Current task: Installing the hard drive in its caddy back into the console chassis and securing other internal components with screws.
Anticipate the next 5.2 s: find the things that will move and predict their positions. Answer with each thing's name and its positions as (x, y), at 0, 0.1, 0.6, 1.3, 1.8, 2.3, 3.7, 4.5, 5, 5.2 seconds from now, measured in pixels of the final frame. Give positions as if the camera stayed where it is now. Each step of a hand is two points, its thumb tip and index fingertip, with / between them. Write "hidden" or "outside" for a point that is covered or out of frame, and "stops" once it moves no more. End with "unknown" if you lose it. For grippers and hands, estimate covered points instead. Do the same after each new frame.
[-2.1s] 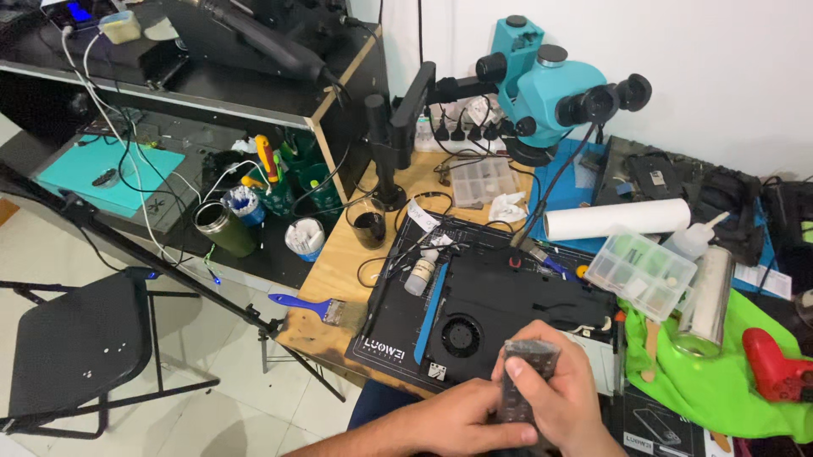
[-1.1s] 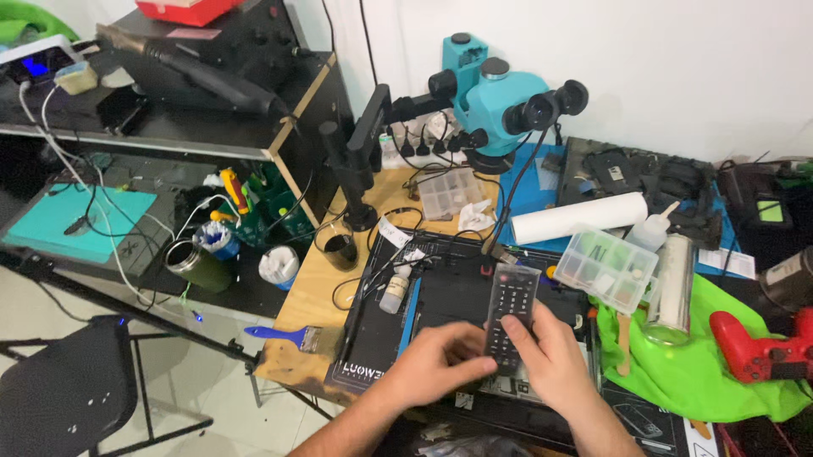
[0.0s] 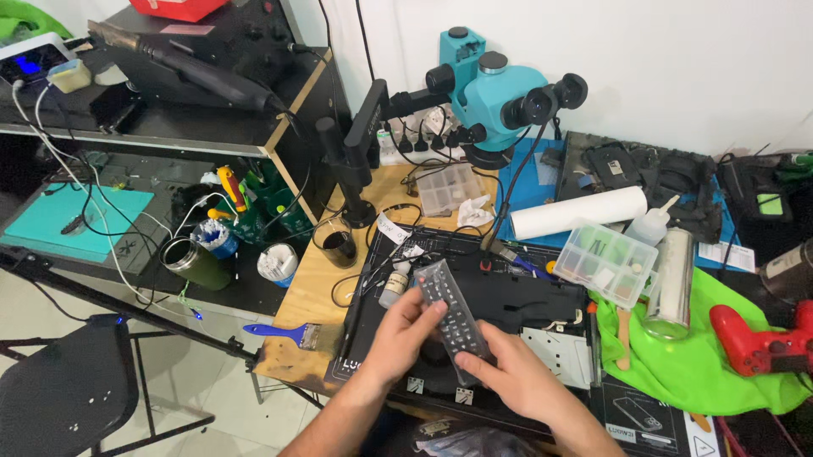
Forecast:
black remote control in plastic wrap: (451, 322) (446, 320) (384, 310) (400, 327) (398, 329) (401, 336) stops
left hand: (442, 312)/(449, 309) (434, 306)/(442, 301) (396, 317)/(369, 281) (397, 345)/(381, 288) (397, 352)/(385, 294) (465, 336)/(453, 291) (424, 324)/(419, 288) (502, 256)/(512, 250) (489, 224)/(489, 230) (491, 222)/(492, 226)
right hand: (458, 363)/(463, 357) (455, 362)/(455, 347) (542, 371)/(541, 351) (596, 456)/(597, 422) (556, 403)/(553, 381) (473, 268)/(478, 267) (488, 238)/(496, 258) (528, 260)/(529, 257) (518, 245)/(522, 247) (519, 248)/(522, 251)

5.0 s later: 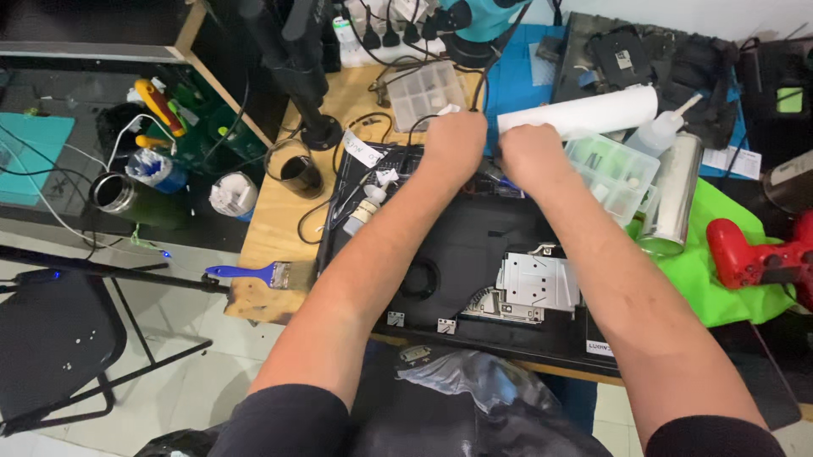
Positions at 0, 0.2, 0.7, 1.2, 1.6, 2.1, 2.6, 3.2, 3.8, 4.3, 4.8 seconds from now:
short white ribbon cable: hidden hidden hidden hidden hidden hidden hidden (533, 109) (537, 267) (528, 306) (540, 309)
tiny green circuit board: hidden hidden hidden (579, 156) (613, 174) (609, 197) (606, 204) (591, 206) hidden hidden hidden
left hand: (473, 136)/(474, 144) (476, 134)/(476, 138) (500, 115)/(493, 122) (491, 120)/(486, 133) (483, 115)/(488, 117) (488, 122)/(491, 128) (500, 120)/(496, 123) (524, 126)/(524, 134) (527, 281)/(528, 278) (516, 281)/(533, 303) (543, 313)/(555, 293)
right hand: (505, 159)/(510, 161) (507, 162)/(511, 166) (549, 154)/(547, 156) (583, 164)/(587, 161) (612, 184)/(617, 183) (609, 203)/(615, 200) (609, 212)/(615, 210) (596, 215)/(601, 212) (559, 281)/(561, 252) (554, 315)/(548, 303) (555, 312)/(550, 302)

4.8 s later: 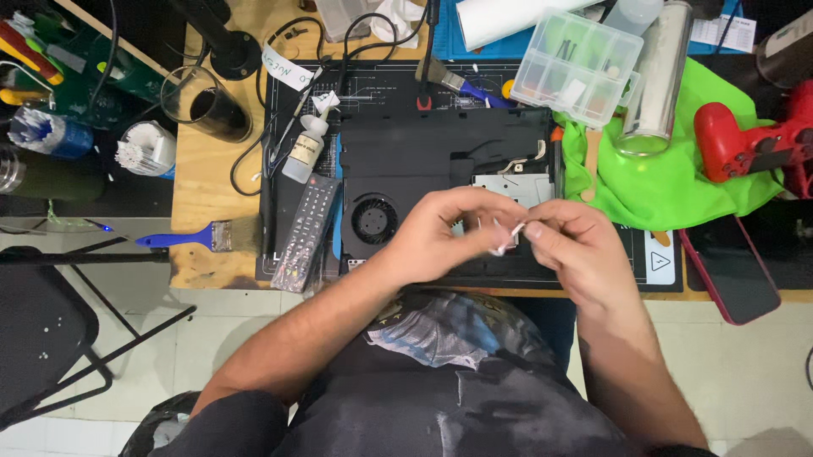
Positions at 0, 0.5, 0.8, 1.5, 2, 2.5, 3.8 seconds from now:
short white ribbon cable: (512, 235) (521, 249) (513, 205) (552, 232) (563, 215) (527, 244) (527, 223)
tiny green circuit board: hidden hidden (529, 223) (527, 229) (526, 235) hidden (546, 237)
left hand: (515, 241)/(527, 217) (521, 235)/(530, 229) (514, 222)/(518, 210) (531, 259)/(540, 238) (516, 238)/(524, 223) (517, 241)/(523, 243) (540, 250)/(502, 242)
right hand: (529, 235)/(524, 224) (522, 239)/(512, 231) (542, 233)/(532, 222) (521, 244)/(527, 230) (534, 236)/(531, 232) (542, 262)/(527, 261) (624, 281)/(560, 178)

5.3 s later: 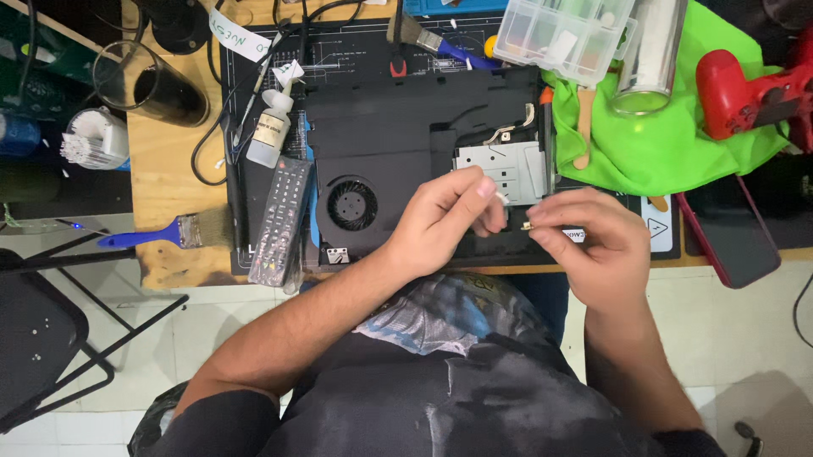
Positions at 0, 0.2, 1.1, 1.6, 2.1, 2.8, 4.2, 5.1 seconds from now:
short white ribbon cable: (500, 198) (510, 198) (477, 179) (479, 249) (507, 242) (504, 244) hidden hidden
tiny green circuit board: (527, 226) (524, 235) (524, 231) (538, 241) (527, 250) (518, 261) (511, 266) (510, 258)
left hand: (491, 188)/(495, 226) (497, 195)/(508, 227) (473, 177)/(493, 170) (501, 238)/(515, 237) (505, 251)/(495, 245) (498, 245)/(495, 251) (504, 263)/(504, 269) (501, 255)/(495, 262)
right hand: (532, 230)/(538, 226) (526, 240)/(533, 230) (528, 237)/(534, 228) (542, 245)/(543, 241) (532, 255)/(528, 252) (523, 264)/(520, 262) (520, 266)/(514, 265) (517, 255)/(511, 254)

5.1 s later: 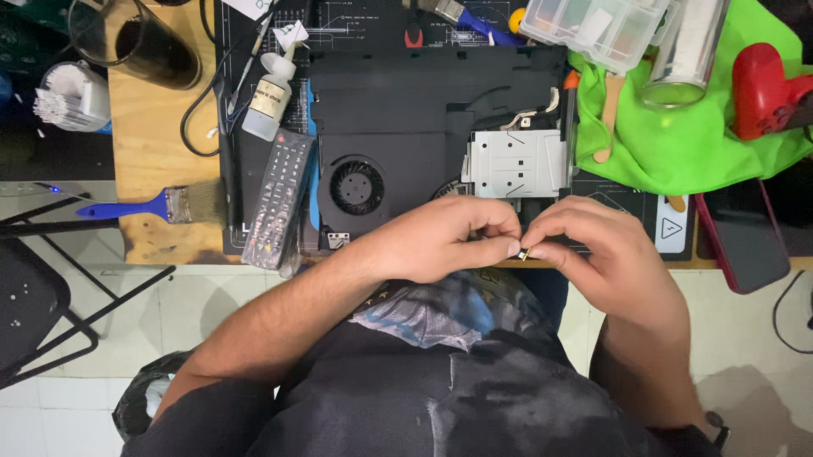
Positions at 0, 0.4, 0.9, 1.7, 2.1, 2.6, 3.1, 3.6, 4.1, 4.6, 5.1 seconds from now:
short white ribbon cable: hidden hidden (534, 232) (533, 252) (553, 228) (549, 235) (543, 231) (545, 230) stops
tiny green circuit board: (523, 254) (523, 249) (553, 247) (568, 242) (569, 248) (558, 244) stops
left hand: (516, 251)/(508, 258) (518, 246)/(507, 255) (527, 247)/(544, 212) (553, 251)/(556, 235) (539, 241)/(546, 229) (543, 234)/(544, 227) (551, 242)/(553, 236) (555, 248)/(554, 242) (553, 245)/(548, 239) (551, 243)/(549, 237) (548, 237)/(547, 238)
right hand: (532, 252)/(524, 249) (533, 248)/(527, 247) (562, 246)/(559, 248) (567, 252)/(575, 243) (578, 252)/(576, 252) (566, 249)/(563, 245) (568, 248)/(559, 248) (570, 250)/(567, 251) stops

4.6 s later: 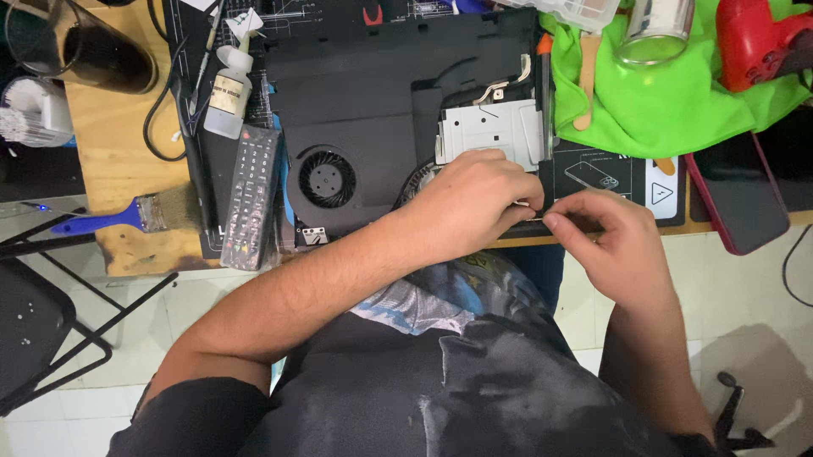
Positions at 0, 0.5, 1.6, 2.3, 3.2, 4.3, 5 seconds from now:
short white ribbon cable: (521, 203) (523, 202) (528, 201) (523, 201) (516, 180) (505, 192) (507, 195)
left hand: (533, 221)/(530, 215) (530, 215)/(529, 216) (528, 218)/(529, 215) (527, 213)/(527, 212) (490, 192)/(517, 167) (496, 196)/(491, 199) (496, 200)/(488, 206)
right hand: (552, 222)/(554, 224) (553, 224)/(553, 227) (543, 224)/(544, 223) (538, 246)/(545, 225) (521, 201)/(528, 181) (517, 205)/(516, 195) (507, 200)/(507, 200)

